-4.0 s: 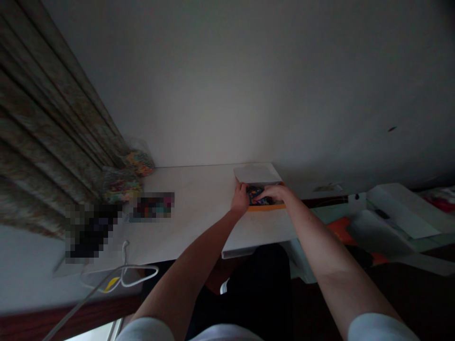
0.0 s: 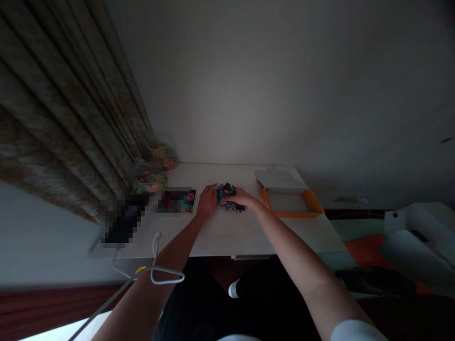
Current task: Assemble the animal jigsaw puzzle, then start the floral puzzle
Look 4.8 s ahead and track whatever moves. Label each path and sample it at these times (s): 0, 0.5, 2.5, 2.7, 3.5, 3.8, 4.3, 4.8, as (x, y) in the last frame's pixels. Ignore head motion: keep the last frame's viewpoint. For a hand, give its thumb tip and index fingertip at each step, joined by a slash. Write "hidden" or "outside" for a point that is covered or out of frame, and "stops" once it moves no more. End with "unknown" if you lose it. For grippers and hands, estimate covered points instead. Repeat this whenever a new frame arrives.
orange puzzle box: (290, 201) (290, 201) (297, 197) (303, 200) (295, 185) (294, 174) stops
bunch of colorful jigsaw pieces: (228, 197) (232, 199) (238, 204) (238, 204) (238, 204) (238, 204) (238, 204) (234, 202)
left hand: (215, 191)/(219, 185) (227, 197)/(227, 186) (230, 201)/(230, 191) (230, 201)/(230, 191) (230, 200)/(228, 190) (230, 201)/(229, 190) (229, 199)/(228, 188) (226, 194)/(224, 184)
right hand: (222, 200)/(226, 194) (240, 193)/(239, 189) (324, 183)/(320, 181) (331, 183)/(322, 185) (274, 193)/(282, 184) (274, 181)/(282, 173) (273, 177)/(282, 168) (238, 215)/(242, 200)

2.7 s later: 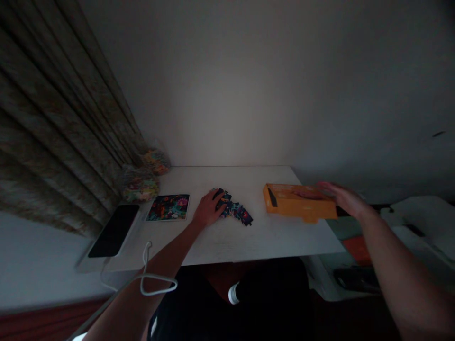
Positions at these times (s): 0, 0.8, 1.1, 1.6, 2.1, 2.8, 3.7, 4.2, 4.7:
orange puzzle box: (299, 201) (290, 185) (289, 174) stops
bunch of colorful jigsaw pieces: (232, 207) (232, 207) (232, 207) (232, 207) (229, 205) (230, 207) (223, 201) stops
left hand: (224, 204)/(224, 194) (224, 204)/(223, 193) (224, 204)/(224, 193) (223, 202)/(222, 192) (220, 198)/(218, 188) (226, 208)/(225, 196) (222, 215)/(224, 202) (222, 209)/(222, 197) (222, 211)/(220, 200)
right hand: (325, 183)/(317, 185) (269, 194)/(277, 184) (269, 182)/(277, 173) (268, 177)/(277, 168) (233, 219)/(237, 203) (238, 212)/(240, 203) (232, 200)/(231, 193) (228, 202)/(228, 193) (131, 229)/(146, 225)

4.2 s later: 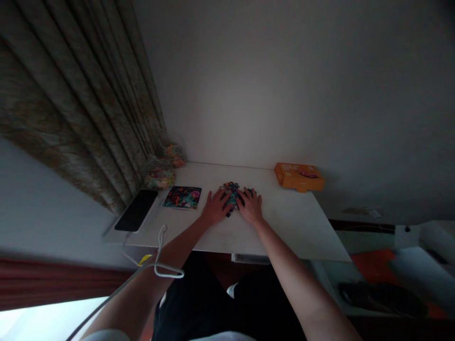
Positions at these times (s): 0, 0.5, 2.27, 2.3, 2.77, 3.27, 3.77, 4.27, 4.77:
bunch of colorful jigsaw pieces: (233, 198) (234, 196) (234, 196) (234, 196) (237, 193) stops
left hand: (230, 205)/(231, 194) (231, 207)/(230, 196) (227, 194)/(227, 188) (227, 194)/(227, 188) (234, 195)/(234, 187) (231, 203)/(231, 194) (228, 204)/(227, 201) stops
right hand: (237, 199)/(237, 191) (151, 210)/(163, 209) (228, 194)/(229, 196) (228, 194)/(229, 196) (239, 198)/(241, 191) (183, 207)/(176, 199) (154, 228)/(133, 223) (157, 226)/(141, 215) (160, 210)/(151, 196)

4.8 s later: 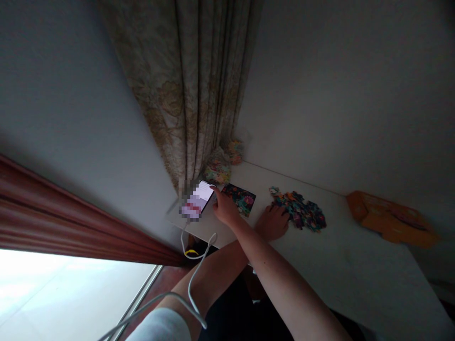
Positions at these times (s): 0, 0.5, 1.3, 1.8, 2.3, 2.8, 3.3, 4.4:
bunch of colorful jigsaw pieces: (300, 209) (300, 209) (300, 209) (300, 209) (300, 209) (298, 205) (299, 206) (292, 204)
left hand: (288, 222)/(286, 219) (287, 223)/(286, 220) (287, 223)/(286, 219) (286, 222)/(286, 218) (289, 220)/(288, 209) (289, 199)/(281, 189) (300, 221)/(300, 208) (322, 197)/(314, 192)
right hand: (217, 204)/(211, 186) (218, 201)/(213, 186) (219, 203)/(213, 188) (221, 207)/(211, 190) (288, 212)/(284, 204) (305, 216)/(308, 208) (312, 210)/(310, 202) unknown

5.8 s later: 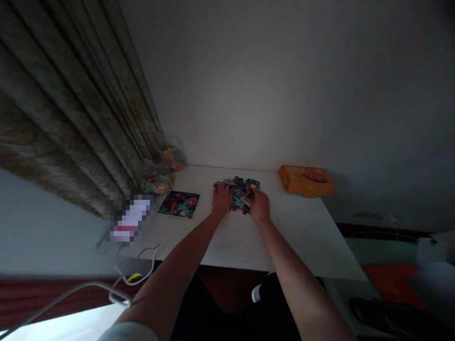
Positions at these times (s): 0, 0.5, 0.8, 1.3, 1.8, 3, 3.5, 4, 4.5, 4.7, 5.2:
left hand: (231, 189)/(231, 185) (234, 189)/(231, 183) (236, 187)/(230, 179) (234, 182)/(230, 176) (237, 191)/(234, 182) (237, 200)/(236, 187) (223, 180)/(221, 175) (234, 190)/(232, 181) (229, 182)/(224, 176) (226, 184)/(222, 177) (227, 188)/(226, 180)
right hand: (253, 196)/(250, 188) (249, 188)/(252, 183) (243, 194)/(248, 184) (249, 187)/(255, 182) (243, 190)/(251, 185) (241, 193)/(244, 185) (244, 190)/(246, 184) (247, 186)/(251, 179) (247, 186)/(254, 181) (246, 185)/(254, 179) (247, 183)/(253, 175)

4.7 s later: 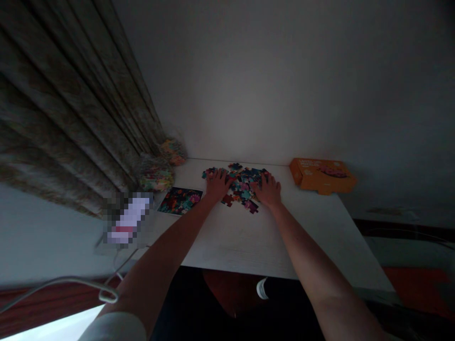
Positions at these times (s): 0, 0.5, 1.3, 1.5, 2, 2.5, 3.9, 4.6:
bunch of colorful jigsaw pieces: (242, 185) (243, 183) (241, 177) stops
dark blue jigsaw piece: hidden hidden hidden hidden (243, 188) (243, 191) (242, 221) (244, 215)
left hand: (232, 179)/(227, 171) (232, 184)/(231, 175) (223, 175)/(221, 168) (232, 190)/(230, 180) (233, 205)/(229, 196) (231, 204)/(234, 196) (223, 199)/(228, 192) (225, 198)/(227, 191)
right hand: (253, 181)/(262, 174) (254, 178)/(261, 169) (253, 187)/(254, 178) (261, 184)/(258, 176) (248, 191)/(249, 182) (244, 196)/(243, 190) (235, 229)/(239, 217) (240, 218)/(243, 212)

